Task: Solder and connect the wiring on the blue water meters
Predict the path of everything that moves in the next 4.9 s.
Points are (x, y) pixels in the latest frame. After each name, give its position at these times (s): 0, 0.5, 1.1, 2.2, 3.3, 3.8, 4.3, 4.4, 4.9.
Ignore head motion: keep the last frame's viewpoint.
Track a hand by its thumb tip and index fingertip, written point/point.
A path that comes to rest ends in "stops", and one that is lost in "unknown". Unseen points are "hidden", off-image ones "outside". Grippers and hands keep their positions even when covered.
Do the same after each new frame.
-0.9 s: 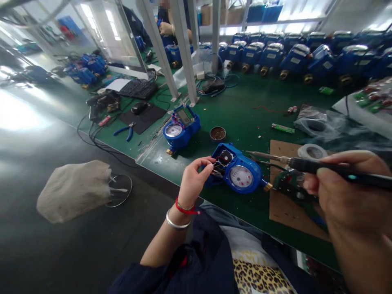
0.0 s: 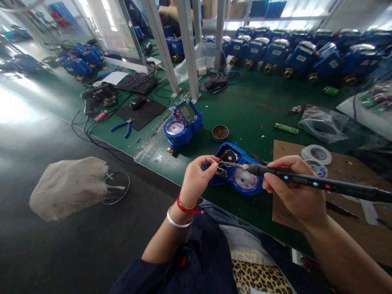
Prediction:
black soldering iron: (297, 178) (292, 178) hidden (333, 170) hidden outside outside stops
left hand: (217, 164)/(217, 169) (217, 164)/(217, 169) (216, 165)/(216, 169) (218, 172)/(218, 175) (215, 175)/(214, 167) (192, 176)/(194, 170) stops
right hand: (263, 177)/(268, 169) (261, 177)/(267, 170) (267, 176)/(273, 168) (317, 170)/(332, 166) outside outside outside outside (353, 207)/(349, 186)

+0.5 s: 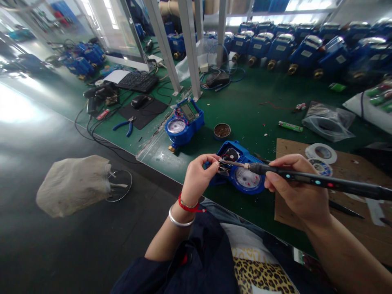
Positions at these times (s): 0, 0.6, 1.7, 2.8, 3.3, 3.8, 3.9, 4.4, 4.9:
black soldering iron: hidden hidden (343, 169) hidden outside hidden hidden hidden hidden
left hand: (219, 163)/(218, 167) (218, 163)/(218, 168) (219, 170)/(220, 173) (217, 174)/(215, 165) (193, 175)/(196, 169) stops
right hand: (264, 175)/(270, 169) (270, 174)/(276, 167) (321, 169)/(337, 164) outside outside outside outside (359, 207)/(355, 186) (295, 229)/(281, 218)

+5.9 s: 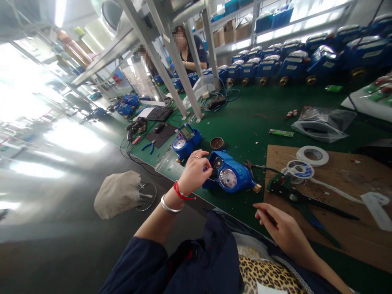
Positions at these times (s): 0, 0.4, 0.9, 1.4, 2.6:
small round flux tin: (217, 144) (217, 144) (217, 144) (217, 144) (226, 134)
left hand: (210, 169)/(211, 171) (206, 161)/(207, 165) (213, 168)/(212, 173) (209, 169)/(209, 173) (181, 177)/(187, 173)
right hand: (260, 215)/(255, 210) (259, 215)/(255, 208) (260, 215)/(256, 209) (260, 215)/(256, 208) (225, 140)/(224, 121)

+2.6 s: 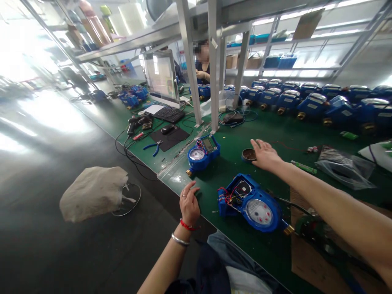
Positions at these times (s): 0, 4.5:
small round flux tin: (249, 155) (266, 153)
right hand: (248, 162)/(250, 141) outside

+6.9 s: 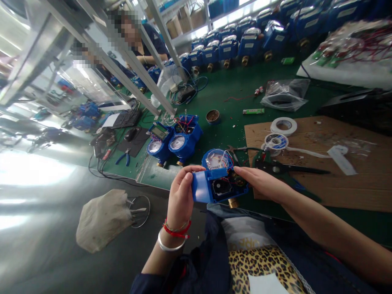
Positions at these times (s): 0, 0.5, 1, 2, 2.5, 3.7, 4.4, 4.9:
left hand: (189, 173)/(198, 170) (211, 195)/(206, 182) (220, 206)/(212, 193) (221, 195)/(212, 186) (217, 200)/(210, 192) (194, 186)/(194, 170) (215, 163)/(218, 155) (210, 165)/(214, 149)
right hand: (232, 169)/(227, 176) (245, 165)/(237, 161) (240, 173)/(234, 174) (238, 174)/(230, 169) (232, 180)/(227, 172) (232, 194)/(227, 180) (237, 172)/(230, 166) (230, 161)/(224, 160)

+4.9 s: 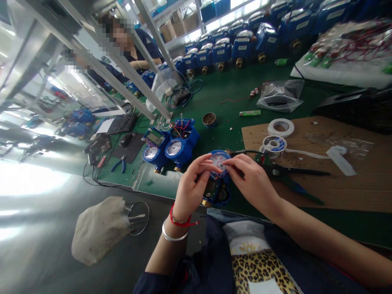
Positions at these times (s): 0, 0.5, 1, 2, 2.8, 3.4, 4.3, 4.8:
left hand: (208, 172)/(211, 155) (207, 171)/(208, 154) (209, 177)/(213, 174) (218, 173)/(220, 174) (219, 175)/(219, 175) (216, 173)/(219, 176) stops
right hand: (228, 167)/(222, 166) (229, 177)/(225, 178) (231, 182)/(225, 182) (230, 174)/(223, 168) (228, 170)/(217, 167) (225, 171)/(221, 171) (227, 176)/(226, 177) (227, 177)/(226, 179)

